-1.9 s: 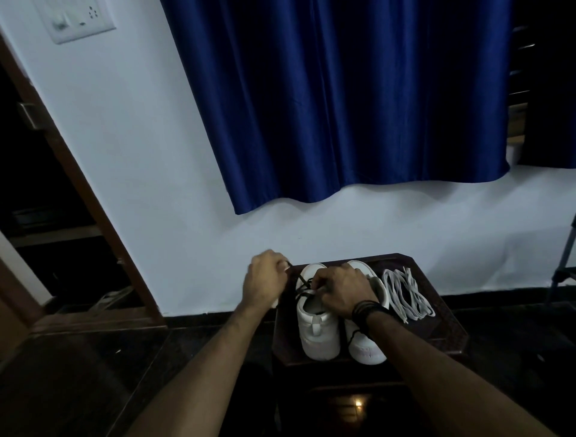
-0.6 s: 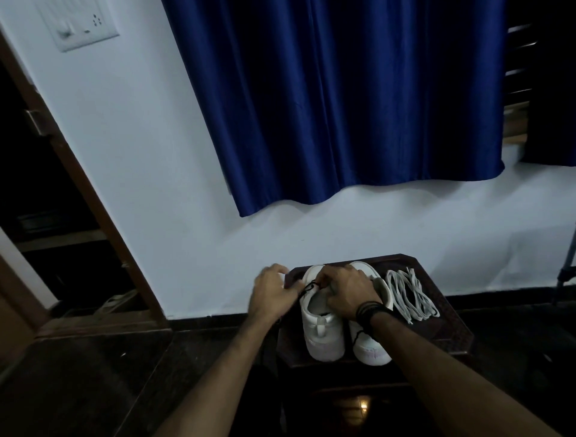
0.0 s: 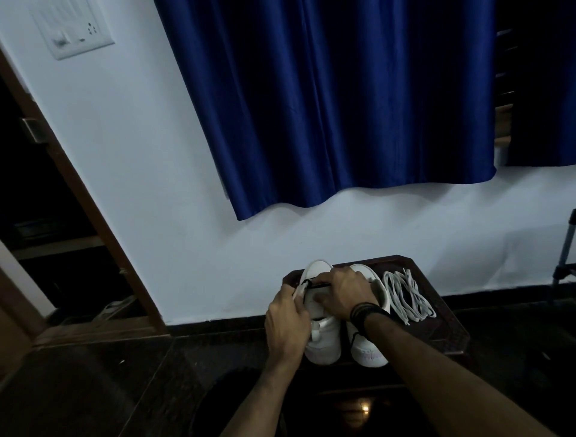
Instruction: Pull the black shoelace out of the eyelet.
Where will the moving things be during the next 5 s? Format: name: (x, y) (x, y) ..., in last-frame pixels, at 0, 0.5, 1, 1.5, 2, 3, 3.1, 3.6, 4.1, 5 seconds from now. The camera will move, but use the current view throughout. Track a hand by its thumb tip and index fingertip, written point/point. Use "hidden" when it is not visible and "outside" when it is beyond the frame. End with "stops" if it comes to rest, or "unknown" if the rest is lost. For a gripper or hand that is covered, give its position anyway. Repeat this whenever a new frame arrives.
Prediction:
black shoelace: (309, 284) (317, 277) (317, 275) (320, 263) (323, 242) (313, 288) (309, 289) (333, 261) (305, 287) (320, 280)
left hand: (298, 290)/(294, 297) (296, 291)/(292, 294) (298, 297)/(295, 287) (309, 305)/(297, 294) (303, 300)/(289, 285) (301, 292)/(301, 283) (300, 293)/(300, 282) (304, 301)/(298, 285) (302, 297)/(299, 288) (307, 321)/(303, 299)
right hand: (318, 291)/(310, 277) (323, 281)/(333, 287) (328, 267)/(329, 269) (335, 244)/(329, 254) (335, 226)/(330, 236) (313, 293)/(319, 282) (313, 290)/(319, 284) (354, 239)/(352, 243) (311, 280)/(315, 281) (331, 274)/(336, 270)

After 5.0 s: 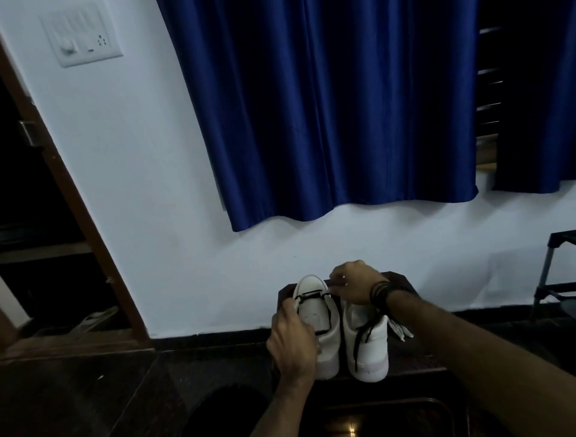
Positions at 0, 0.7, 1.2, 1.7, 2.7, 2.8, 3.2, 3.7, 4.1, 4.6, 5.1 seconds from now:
black shoelace: (319, 294) (324, 314) (325, 314) (322, 312) (322, 313) (322, 313) (323, 310) (325, 302) (324, 302) (327, 299) hidden
white sneaker: (320, 327) (319, 328) (318, 326) (318, 326) (317, 325) (317, 325) (321, 329) (321, 327) (321, 327) (322, 327) (333, 331)
left hand: (305, 335)/(302, 313) (303, 336)/(301, 312) (309, 331)/(304, 311) (303, 328)/(301, 310) (307, 327)/(303, 309) (306, 325)/(303, 309) (299, 318)/(302, 306) (301, 318)/(305, 307) (303, 329)/(303, 311) (303, 328)/(305, 310) (324, 287)/(323, 299)
right hand: (330, 288)/(335, 285) (324, 282)/(331, 288) (322, 295)/(333, 290) (329, 300)/(323, 293) (317, 292)/(331, 288) (317, 292)/(331, 291) (321, 293)/(333, 288) (323, 288)/(332, 292) (326, 288)/(333, 285) (340, 289)/(330, 293) (327, 290)/(329, 282)

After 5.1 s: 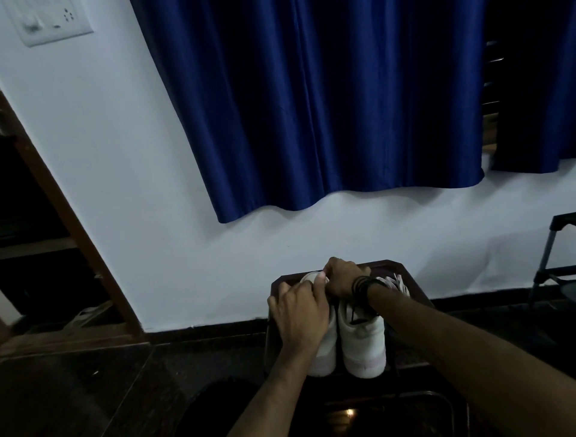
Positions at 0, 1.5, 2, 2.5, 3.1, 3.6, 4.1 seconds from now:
black shoelace: hidden (322, 299) (320, 293) (326, 289) (330, 294) (326, 292) (335, 293)
left hand: (317, 279)/(316, 291) (335, 289)/(324, 307) (325, 296)/(318, 314) (339, 300)/(323, 317) (339, 304)/(323, 312) (338, 302)/(320, 318) (336, 308)/(321, 314)
right hand: (321, 282)/(323, 273) (329, 285)/(326, 277) (328, 289)/(325, 288) (338, 277)/(337, 269) (340, 266)/(338, 269) (333, 292)/(329, 289) (332, 278)/(331, 279)

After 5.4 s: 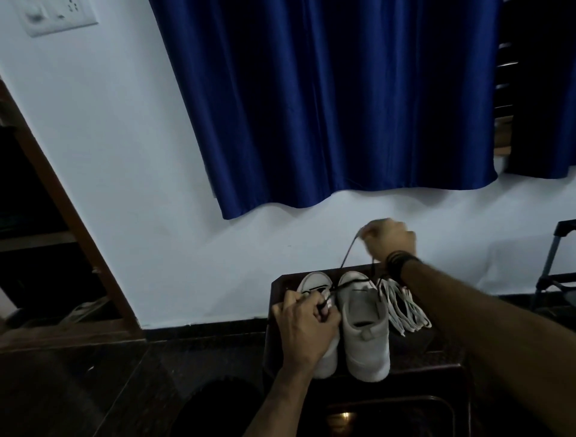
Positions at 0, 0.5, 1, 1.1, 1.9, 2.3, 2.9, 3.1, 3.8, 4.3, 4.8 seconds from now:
black shoelace: (343, 266) (321, 293) (353, 258) (350, 258) (358, 285) (314, 291) (307, 283) (303, 283) (304, 284) (291, 294) (292, 292)
white sneaker: (326, 327) (327, 327) (325, 327) (325, 326) (325, 327) (318, 326) (318, 318) (319, 318) (318, 319) (319, 319) (315, 317)
left hand: (333, 309)/(320, 317) (332, 308)/(323, 317) (333, 310)/(322, 316) (331, 310)/(321, 316) (337, 304)/(323, 301) (298, 299)/(294, 300) (297, 306)/(295, 295) (296, 310)/(295, 296) (295, 310)/(295, 296) (298, 310)/(299, 298) (295, 313)/(292, 294)
right hand: (367, 233)/(358, 237) (333, 293)/(324, 284) (387, 223)/(382, 221) (378, 230)/(374, 226) (357, 232)/(367, 252) (305, 281)/(320, 273) (326, 284)/(315, 280) (321, 273)/(320, 267) (317, 281)/(306, 272) (294, 284)/(293, 286) (298, 283)/(303, 288)

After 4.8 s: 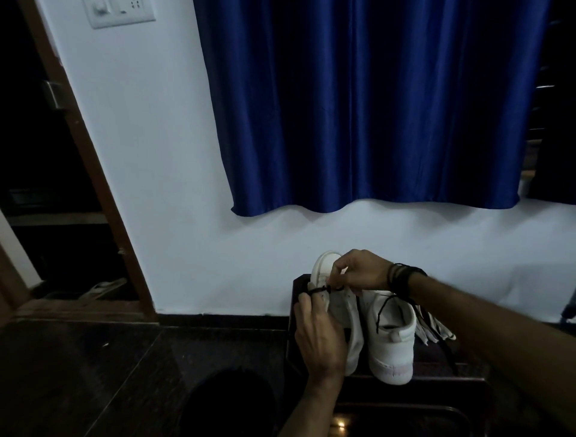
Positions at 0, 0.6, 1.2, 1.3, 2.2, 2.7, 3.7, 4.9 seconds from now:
black shoelace: (322, 288) (318, 286) (325, 285) (325, 285) (339, 292) (334, 286) (347, 288) (350, 275)
left hand: (324, 309)/(321, 291) (335, 307)/(318, 285) (339, 307)/(325, 289) (336, 305)/(323, 288) (346, 301)/(334, 286) (339, 306)/(335, 291) (336, 305)/(337, 298) (336, 304)/(340, 303)
right hand: (329, 280)/(333, 286) (330, 281)/(321, 285) (333, 278)/(326, 279) (331, 280)/(325, 280) (338, 284)/(329, 288) (337, 283)/(325, 285) (346, 279)/(333, 288) (364, 244)/(354, 240)

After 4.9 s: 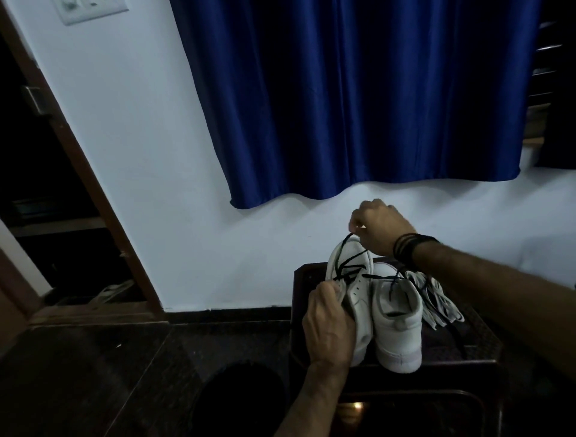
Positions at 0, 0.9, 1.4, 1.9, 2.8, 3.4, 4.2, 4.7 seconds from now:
black shoelace: (349, 262) (349, 264) (347, 269) (354, 280) (347, 281) (349, 276) (345, 274) (363, 273)
left hand: (336, 294)/(339, 292) (336, 295)/(338, 292) (338, 299)/(338, 292) (334, 294)/(336, 292) (338, 299)/(337, 294) (339, 300)/(336, 292) (335, 293)/(332, 290) (330, 296)/(328, 285)
right hand: (362, 229)/(352, 226) (352, 229)/(341, 228) (344, 244)/(334, 251) (344, 272)/(324, 275) (340, 276)/(331, 284) (340, 267)/(344, 270) (302, 242)/(302, 246) (363, 262)/(374, 265)

